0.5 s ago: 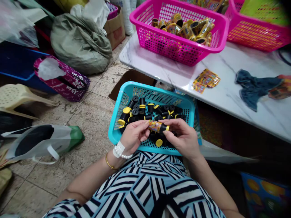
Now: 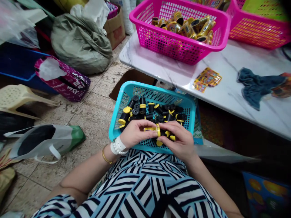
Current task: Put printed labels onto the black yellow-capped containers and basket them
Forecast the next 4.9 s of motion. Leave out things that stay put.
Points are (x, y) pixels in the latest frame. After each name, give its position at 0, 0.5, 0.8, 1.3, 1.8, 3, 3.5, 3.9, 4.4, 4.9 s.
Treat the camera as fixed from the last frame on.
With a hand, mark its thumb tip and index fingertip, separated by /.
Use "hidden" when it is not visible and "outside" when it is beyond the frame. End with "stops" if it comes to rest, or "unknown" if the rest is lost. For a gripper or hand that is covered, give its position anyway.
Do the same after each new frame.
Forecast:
black container with yellow cap: (154, 130) (155, 129) (154, 129) (152, 134) (159, 136) (170, 154) (165, 156) (163, 147) (167, 144) (159, 143)
printed yellow label sleeve: (151, 130) (152, 128) (152, 129) (151, 134) (157, 135) (168, 153) (164, 155) (162, 145) (165, 143) (158, 142)
left hand: (160, 134)/(159, 129) (157, 130)/(156, 127) (158, 131)/(157, 127) (155, 127)/(154, 136) (163, 139)/(161, 133) (172, 144)/(163, 145) (174, 147)/(160, 147) (169, 149)/(162, 137) (168, 151)/(169, 130) (164, 140)/(161, 137)
right hand: (159, 137)/(159, 127) (160, 137)/(160, 128) (159, 135)/(159, 127) (158, 142)/(156, 134) (163, 143)/(163, 134) (175, 163)/(176, 154) (165, 162)/(168, 163) (166, 155)/(171, 144) (172, 153)/(174, 141) (168, 144)/(162, 139)

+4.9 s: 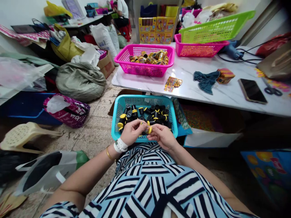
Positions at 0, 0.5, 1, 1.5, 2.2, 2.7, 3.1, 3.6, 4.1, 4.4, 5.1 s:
black container with yellow cap: (147, 128) (148, 130) (144, 129) (144, 122) (136, 104) hidden hidden hidden hidden hidden hidden
printed yellow label sleeve: (146, 128) (146, 129) (143, 128) (143, 121) (136, 104) hidden hidden hidden hidden hidden hidden
printed yellow label sleeve: hidden hidden hidden hidden hidden hidden hidden hidden (169, 84) (168, 81) (156, 92)
left hand: (148, 124)/(148, 125) (146, 120)/(150, 128) (142, 123)/(145, 130) (143, 119)/(146, 126) (138, 102)/(143, 121) (143, 122)/(145, 121) (143, 129)/(145, 126) (146, 122)/(148, 124) (146, 111)/(147, 115) (146, 112)/(148, 116) (143, 107)/(145, 111)
right hand: (151, 126)/(149, 127) (152, 129)/(152, 128) (148, 131)/(145, 127) (149, 127)/(147, 123) (138, 112)/(131, 105) (154, 50)/(152, 41) (166, 90)/(166, 87) (165, 91)/(165, 90) (171, 88)/(172, 87) (169, 85)/(171, 87) (157, 96)/(157, 98)

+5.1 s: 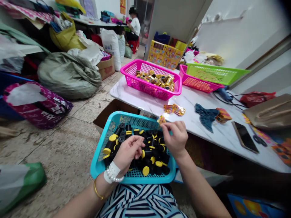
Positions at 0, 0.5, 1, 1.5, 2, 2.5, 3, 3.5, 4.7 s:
printed yellow label sleeve: (161, 121) (146, 144) (145, 140) (147, 145) (150, 143) (147, 145) (146, 147) (142, 150) (134, 142)
left hand: (145, 139)/(145, 141) (144, 145)/(144, 146) (138, 146)/(138, 148) (144, 143)/(143, 145) (140, 143)/(140, 145) (142, 146)/(144, 147) (141, 147)/(142, 149) (141, 151)/(141, 152) (134, 138)/(134, 142)
right hand: (162, 126)/(161, 128) (146, 151)/(144, 153) (148, 138)/(151, 140) (149, 145)/(149, 144) (153, 141)/(149, 146) (149, 147)/(149, 153) (147, 148)/(146, 153) (145, 152)/(142, 152) (142, 135)/(137, 128)

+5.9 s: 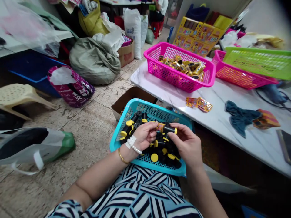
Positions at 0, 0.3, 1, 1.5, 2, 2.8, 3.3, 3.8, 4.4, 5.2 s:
printed yellow label sleeve: (161, 127) (161, 129) (162, 130) (164, 130) (155, 140) (159, 144) (161, 144) (162, 146) (156, 142) hidden
black container with yellow cap: (170, 130) (170, 133) (171, 132) (173, 133) (158, 140) (160, 144) (162, 144) (163, 146) (157, 142) hidden
left hand: (160, 124)/(158, 126) (161, 124)/(159, 128) (162, 128)/(161, 129) (161, 126)/(161, 127) (164, 144)/(161, 139) (163, 145)/(162, 143) (163, 142)/(161, 144) (165, 150)/(167, 144) (158, 131)/(156, 142) unknown
right hand: (169, 133)/(171, 126) (167, 135)/(171, 130) (169, 135)/(171, 125) (170, 137)/(173, 128) (161, 148)/(165, 132) (164, 151)/(166, 142) (161, 152)/(164, 143) (163, 151)/(165, 145) (159, 143)/(158, 137) (182, 113)/(187, 103)

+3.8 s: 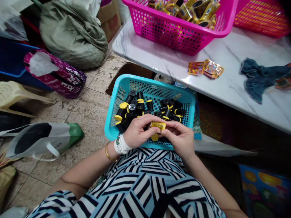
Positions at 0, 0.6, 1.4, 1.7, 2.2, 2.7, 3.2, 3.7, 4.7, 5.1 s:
printed yellow label sleeve: (157, 126) (150, 123) hidden hidden hidden hidden hidden hidden hidden hidden
black container with yellow cap: (158, 126) (151, 124) hidden hidden hidden hidden hidden hidden hidden hidden
printed yellow label sleeve: hidden hidden (192, 68) (192, 69) (167, 97) (151, 117) (148, 127) (146, 121) (138, 114) (146, 114)
black container with yellow cap: hidden hidden hidden hidden hidden hidden hidden hidden (154, 106) (160, 113)
left hand: (160, 130)/(163, 124) (150, 111)/(151, 123) unknown
right hand: (159, 132)/(162, 125) (153, 124)/(151, 118) (181, 85)/(188, 71) (184, 85)/(184, 81) (169, 105)/(166, 101) (152, 118)/(153, 121) (150, 120)/(150, 125) (150, 122)/(151, 125) (156, 111)/(155, 105) (160, 119)/(163, 110)

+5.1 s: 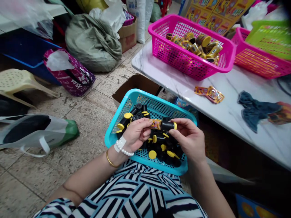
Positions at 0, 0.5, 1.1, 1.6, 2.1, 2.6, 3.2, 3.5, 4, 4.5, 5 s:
printed yellow label sleeve: (156, 124) (155, 125) (157, 134) (158, 131) (171, 164) (220, 216) (232, 181) (233, 181) (244, 205) (216, 178) (218, 172)
black container with yellow cap: (169, 125) (162, 129) (157, 137) (160, 135) (172, 163) (221, 215) (233, 180) (232, 179) (240, 199) (214, 176) (218, 170)
left hand: (156, 122)/(152, 124) (154, 121)/(154, 124) (159, 129)/(155, 130) (163, 135)/(161, 136) (178, 161)/(170, 155) outside/(211, 185) (270, 217)/(228, 166) (261, 203)/(228, 163) outside/(242, 184) (232, 193)/(204, 164) (239, 184)/(221, 142)
right hand: (168, 131)/(172, 123) (161, 136)/(167, 127) (164, 135)/(161, 131) (158, 142)/(160, 126) (174, 160)/(173, 149) outside/(225, 198) (232, 193)/(240, 173) (235, 201)/(234, 175) outside/(237, 189) (206, 186)/(216, 165) (222, 185)/(214, 157)

